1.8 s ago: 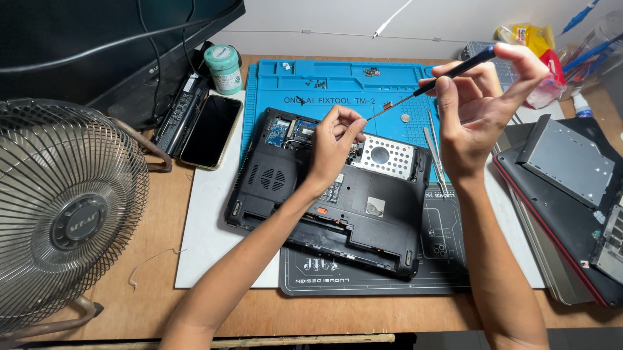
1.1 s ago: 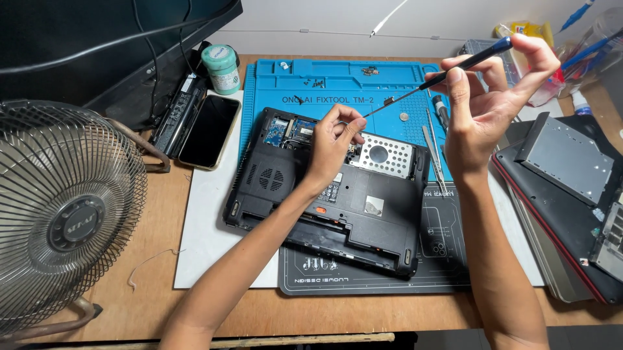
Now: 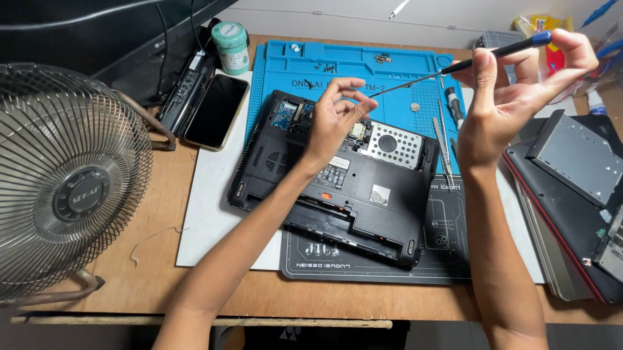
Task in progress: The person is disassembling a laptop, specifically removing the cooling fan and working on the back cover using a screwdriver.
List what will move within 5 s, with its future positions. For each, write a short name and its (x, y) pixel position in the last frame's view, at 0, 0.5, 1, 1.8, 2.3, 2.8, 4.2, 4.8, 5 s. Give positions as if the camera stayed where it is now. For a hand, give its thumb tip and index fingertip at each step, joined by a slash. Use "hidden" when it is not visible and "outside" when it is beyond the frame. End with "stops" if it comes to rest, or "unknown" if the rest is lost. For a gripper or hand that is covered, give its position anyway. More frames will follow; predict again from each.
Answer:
black precision screwdriver with blue cap: (461, 66) (378, 114) (233, 188) (232, 185) (236, 193) (241, 188) (348, 154) (340, 162) (338, 163)
left hand: (374, 103)/(364, 85) (247, 134)/(257, 129) (247, 144)/(255, 137) (249, 144)/(257, 137) (249, 143)/(257, 137) (248, 144)/(258, 138) (298, 172)/(295, 158) (289, 166)/(295, 161) (288, 164)/(292, 162)
right hand: (486, 45)/(548, 41) (384, 100)/(438, 97) (237, 191)/(241, 166) (226, 193)/(237, 169) (229, 206)/(238, 186) (237, 196)/(243, 180) (369, 155)/(380, 145) (355, 165)/(366, 158) (351, 166)/(362, 159)

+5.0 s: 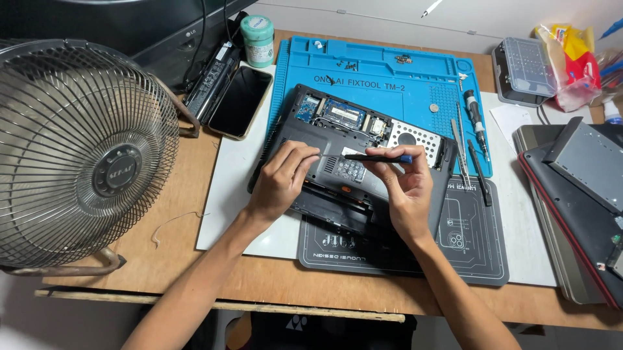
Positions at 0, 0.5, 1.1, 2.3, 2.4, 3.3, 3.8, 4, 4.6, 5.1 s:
black precision screwdriver with blue cap: (366, 157) (363, 159) (367, 152) (374, 146) (375, 146) (374, 146) (376, 144) (375, 145) (378, 184) (351, 199)
left hand: (315, 156)/(320, 155) (311, 154)/(316, 157) (297, 142)/(304, 146) (297, 140)/(299, 139) (297, 140)/(300, 138) (299, 143)/(301, 139) (300, 143)/(303, 142) (299, 142)/(301, 142) (300, 144)/(298, 145) (311, 152)/(307, 155)
right hand: (379, 161)/(390, 155) (377, 163)/(388, 157) (393, 157)/(403, 150) (407, 151)/(418, 144) (408, 151)/(418, 144) (408, 152)/(416, 144) (412, 149)/(420, 143) (414, 149)/(422, 141) (396, 179)/(435, 178) (357, 203)/(373, 195)

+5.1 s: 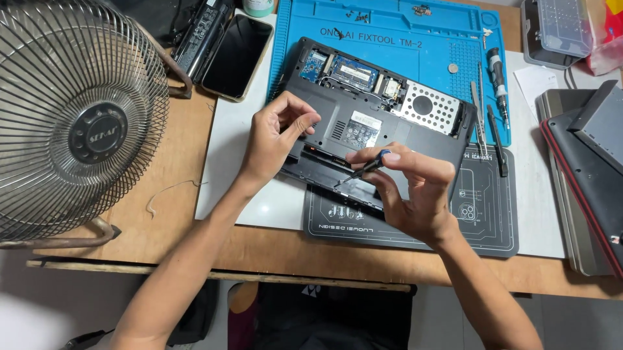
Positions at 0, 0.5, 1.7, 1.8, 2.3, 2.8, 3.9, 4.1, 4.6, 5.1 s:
black precision screwdriver with blue cap: (366, 168) (365, 172) (369, 168) (372, 171) (369, 171) (384, 161) (416, 145) (418, 148) (419, 131) (417, 128)
left hand: (318, 115)/(314, 119) (320, 115)/(317, 118) (324, 123)/(321, 126) (327, 127)/(322, 129) (332, 131)/(326, 132) (335, 136)/(327, 136) (335, 140)/(331, 137) (334, 139)/(330, 136) (324, 129)/(324, 130) (327, 131)/(323, 126)
right hand: (372, 173)/(393, 164) (363, 176)/(381, 160) (373, 169)/(390, 156) (372, 175)/(397, 159) (370, 178)/(385, 161) (384, 170)/(422, 143) (429, 147)/(491, 160) (429, 149)/(496, 166) (445, 135)/(500, 139) (448, 132)/(497, 135)

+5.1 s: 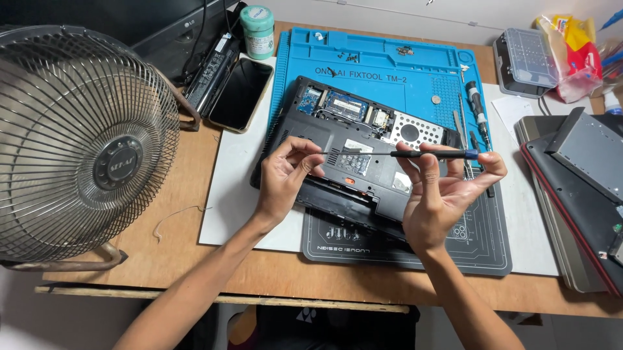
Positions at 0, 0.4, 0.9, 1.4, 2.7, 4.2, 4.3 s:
black precision screwdriver with blue cap: (402, 154) (436, 159) (485, 177) (498, 184) (474, 246) (473, 244) (468, 240)
left hand: (322, 158)/(318, 153) (346, 189)/(326, 143) (370, 227)/(366, 178) (367, 230)/(373, 198) (358, 227)/(393, 231) (365, 238)/(392, 230) (365, 238)/(392, 231)
right hand: (429, 156)/(472, 158) (469, 160)/(523, 172) (519, 177)/(579, 198) (528, 180)/(599, 198) (485, 257)/(516, 256) (457, 255)/(520, 248) (466, 251)/(510, 243)

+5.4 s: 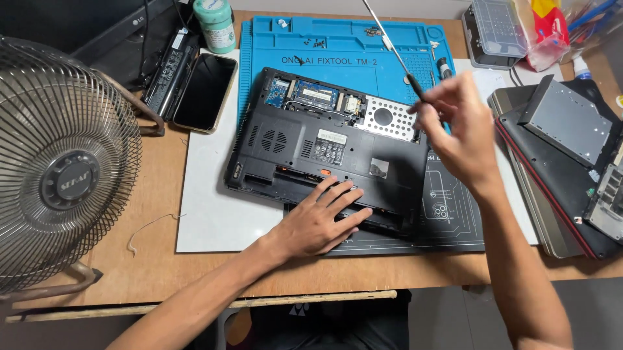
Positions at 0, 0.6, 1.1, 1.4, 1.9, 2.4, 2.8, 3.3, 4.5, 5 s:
black precision screwdriver with blue cap: (408, 74) (340, 46) (353, 60) (378, 121) (374, 138) (366, 141) (364, 144) stops
left hand: (357, 229)/(369, 213) (355, 230)/(365, 212) (348, 216)/(357, 198) (319, 165)/(323, 144) (336, 140)/(333, 115) (328, 144)/(337, 126) (332, 146)/(337, 133) (327, 145)/(338, 133) (329, 146)/(335, 136) (329, 145)/(335, 138)
right hand: (420, 105)/(428, 96) (350, 54)/(351, 47) (369, 70)/(359, 62) (377, 130)/(378, 116) (376, 142)/(373, 132) (372, 145)/(367, 136) (369, 147)/(365, 137) (365, 149)/(363, 140) stops

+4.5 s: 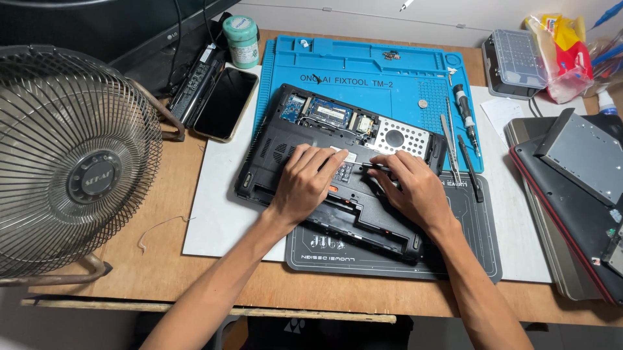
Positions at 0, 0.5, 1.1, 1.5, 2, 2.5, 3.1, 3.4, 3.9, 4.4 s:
left hand: (338, 163)/(345, 155) (338, 162)/(345, 156) (330, 155)/(333, 153) (331, 158)/(335, 154) (332, 160)/(336, 157) (332, 159)/(337, 159) (330, 159)/(334, 161) (330, 159)/(333, 162) (330, 159)/(332, 164) (310, 140)/(311, 142)

